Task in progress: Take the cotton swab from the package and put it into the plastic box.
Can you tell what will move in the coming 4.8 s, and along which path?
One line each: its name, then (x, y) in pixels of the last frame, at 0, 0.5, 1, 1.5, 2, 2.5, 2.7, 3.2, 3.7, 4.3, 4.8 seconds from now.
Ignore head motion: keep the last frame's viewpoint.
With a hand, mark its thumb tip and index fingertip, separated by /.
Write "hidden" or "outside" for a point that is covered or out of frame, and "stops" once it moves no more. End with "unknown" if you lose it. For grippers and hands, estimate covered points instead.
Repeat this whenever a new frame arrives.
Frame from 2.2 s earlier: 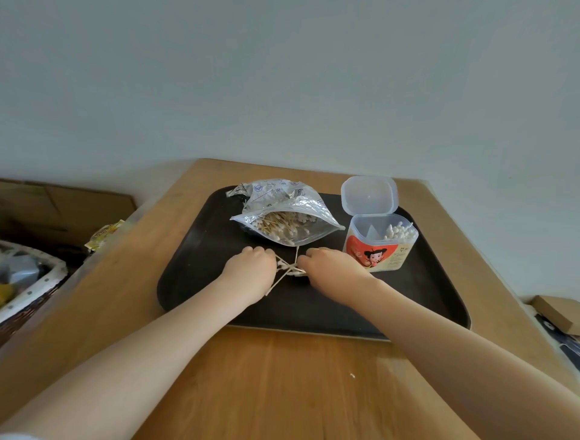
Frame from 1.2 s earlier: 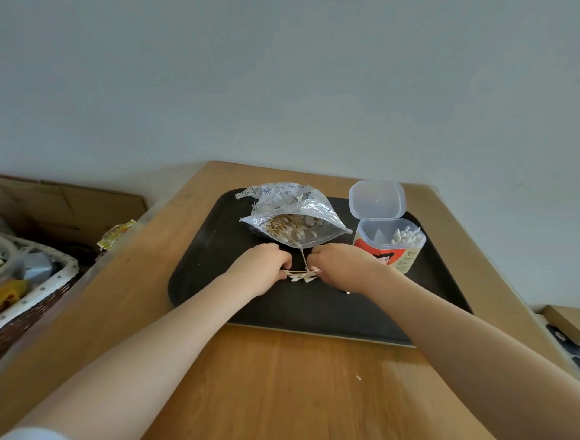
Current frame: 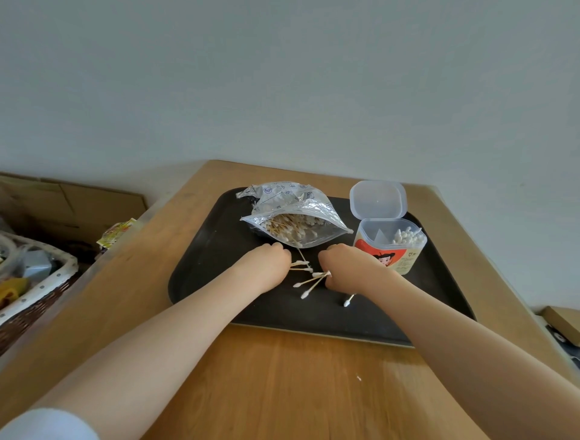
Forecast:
bunch of cotton swabs: (302, 269) (295, 241) (301, 229) (310, 226) (325, 284) (331, 323) (318, 267) (268, 223) (270, 219) (284, 218) (280, 217)
single cotton swab: hidden hidden (316, 265) (319, 354) (319, 354) (305, 363) hidden hidden hidden hidden hidden
left hand: (278, 264)/(283, 254) (292, 248)/(291, 248) (299, 223)/(310, 231) (311, 226)/(318, 240) (332, 289)/(319, 308) (326, 334)/(310, 332) (312, 274)/(306, 292) (280, 225)/(286, 230) (277, 218)/(287, 222) (289, 213)/(304, 204) (287, 219)/(299, 215)
right hand: (324, 273)/(322, 264) (325, 267)/(320, 256) (312, 234)/(313, 239) (313, 234)/(319, 225) (344, 303)/(337, 299) (359, 296)/(356, 290) (357, 280)/(350, 277) (305, 255)/(315, 259) (310, 258)/(314, 261) (300, 229)/(298, 244) (291, 238)/(285, 236)

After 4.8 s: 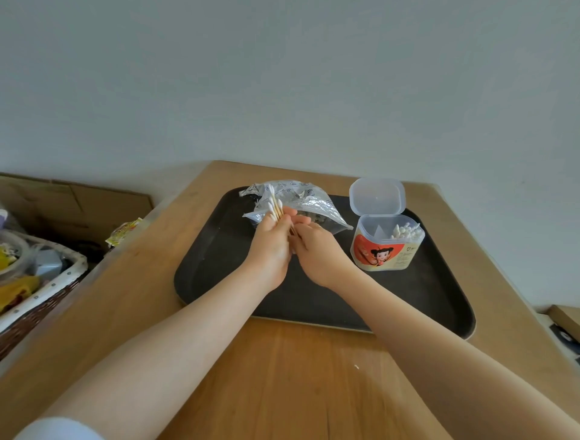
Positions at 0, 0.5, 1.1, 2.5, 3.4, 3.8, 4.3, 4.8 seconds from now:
bunch of cotton swabs: (281, 213) (276, 207) (282, 202) (306, 229) (354, 214) (404, 209) hidden hidden
left hand: (287, 215)/(299, 211) (276, 199)/(284, 194) (286, 193)/(297, 181) (313, 221)/(324, 230) (366, 226)/(346, 183) (379, 238)/(373, 229) (364, 238)/(360, 233) (286, 220)/(291, 227)
right hand: (291, 233)/(286, 231) (301, 229)/(296, 235) (306, 227)/(286, 219) (331, 203)/(324, 192) (348, 210)/(346, 214) (414, 194)/(411, 197) (372, 223)/(376, 229) (341, 210)/(346, 224)

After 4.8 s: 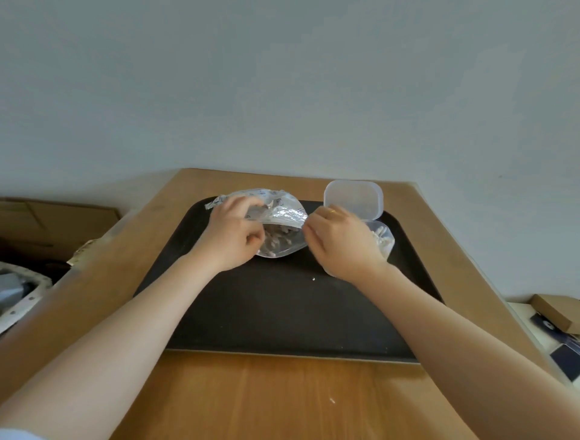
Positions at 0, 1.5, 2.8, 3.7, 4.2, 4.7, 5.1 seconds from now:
bunch of cotton swabs: hidden (304, 248) (309, 245) (270, 216) (273, 221) (269, 213) (267, 197)
clear plastic swab bag: (267, 220) (255, 213) (252, 217) stops
left hand: (253, 234)/(259, 242) (308, 257)/(312, 217) (334, 255)/(317, 264) (287, 205)/(294, 220) (292, 211)/(297, 231) (287, 198)/(283, 217) (280, 180)/(285, 197)
right hand: (309, 224)/(317, 237) (311, 255)/(320, 256) (309, 185)/(301, 214) (287, 237)/(272, 236) (290, 206)/(292, 196) (305, 184)/(293, 178) (324, 207)/(287, 201)

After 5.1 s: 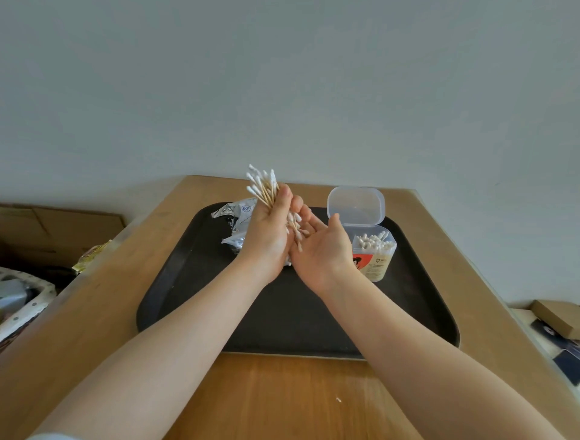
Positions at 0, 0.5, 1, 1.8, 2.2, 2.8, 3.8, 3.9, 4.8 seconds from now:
bunch of cotton swabs: (275, 202) (291, 209) (305, 223) (311, 234) (321, 224) (317, 227) (349, 212) (373, 198) (388, 229)
left hand: (288, 186)/(293, 202) (317, 204)/(318, 229) (305, 241)/(312, 242) (326, 274)/(329, 243) (324, 246)/(330, 235) (304, 204)/(319, 216) (332, 196)/(343, 197) (353, 188)/(356, 196) (373, 265)/(371, 243)
right hand: (330, 212)/(293, 207) (329, 180)/(290, 210) (287, 205)/(287, 197) (291, 238)/(304, 235) (314, 208)/(324, 216) (313, 200)/(323, 213) (352, 199)/(357, 203) (378, 187)/(381, 193) (391, 215)/(395, 220)

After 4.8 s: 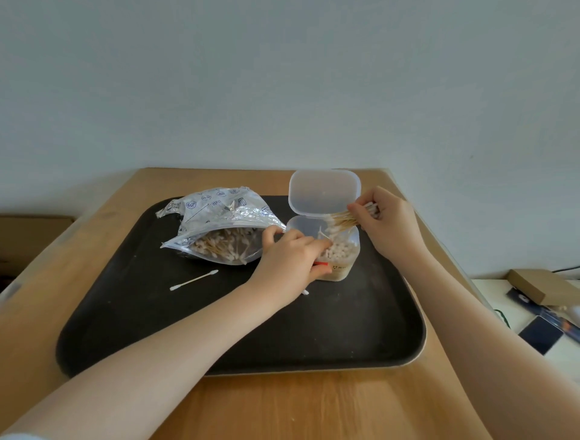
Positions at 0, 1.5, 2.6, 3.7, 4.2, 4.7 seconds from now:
single cotton swab: (194, 280) (194, 280) (204, 279) (305, 204) hidden hidden
single cotton swab: (304, 292) (304, 292) (258, 281) (309, 203) hidden hidden
left hand: (333, 261)/(332, 236) (331, 260)/(308, 231) (202, 269)/(203, 265) (284, 233)/(278, 225) (292, 243)/(283, 230) (293, 243)/(282, 232)
right hand: (351, 204)/(356, 209) (314, 232)/(330, 250) (261, 283)/(263, 281) (325, 188)/(318, 188) (318, 220)/(312, 229) (330, 210)/(327, 215)

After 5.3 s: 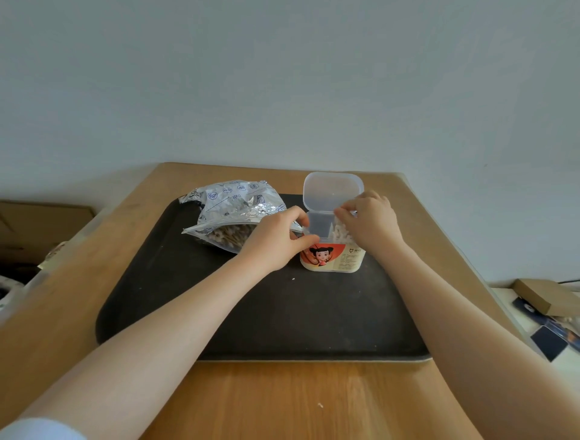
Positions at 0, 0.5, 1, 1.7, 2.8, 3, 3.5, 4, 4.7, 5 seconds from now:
bunch of cotton swabs: hidden hidden hidden (248, 236) (288, 220) (285, 219) (280, 223) (269, 207) (272, 208) (266, 189)
clear plastic swab bag: (236, 214) (242, 218) (244, 221) (236, 215) (213, 219) stops
single cotton swab: hidden hidden hidden hidden (277, 234) (273, 266) (271, 347) stops
left hand: (319, 236)/(310, 224) (217, 222)/(241, 203) (227, 212)/(251, 188) (209, 224)/(241, 188) (289, 212)/(283, 235) (280, 215)/(285, 229) (277, 212)/(284, 223) (272, 191)/(277, 181) (282, 198)/(300, 195) (276, 177)/(294, 180)
right hand: (339, 206)/(338, 214) (279, 232)/(278, 238) (250, 241)/(258, 220) (264, 220)/(260, 217) (305, 200)/(303, 215) (300, 204)/(297, 216) (290, 219)/(291, 227) (284, 221)/(280, 238) (274, 222)/(270, 226) (294, 209)/(275, 200)

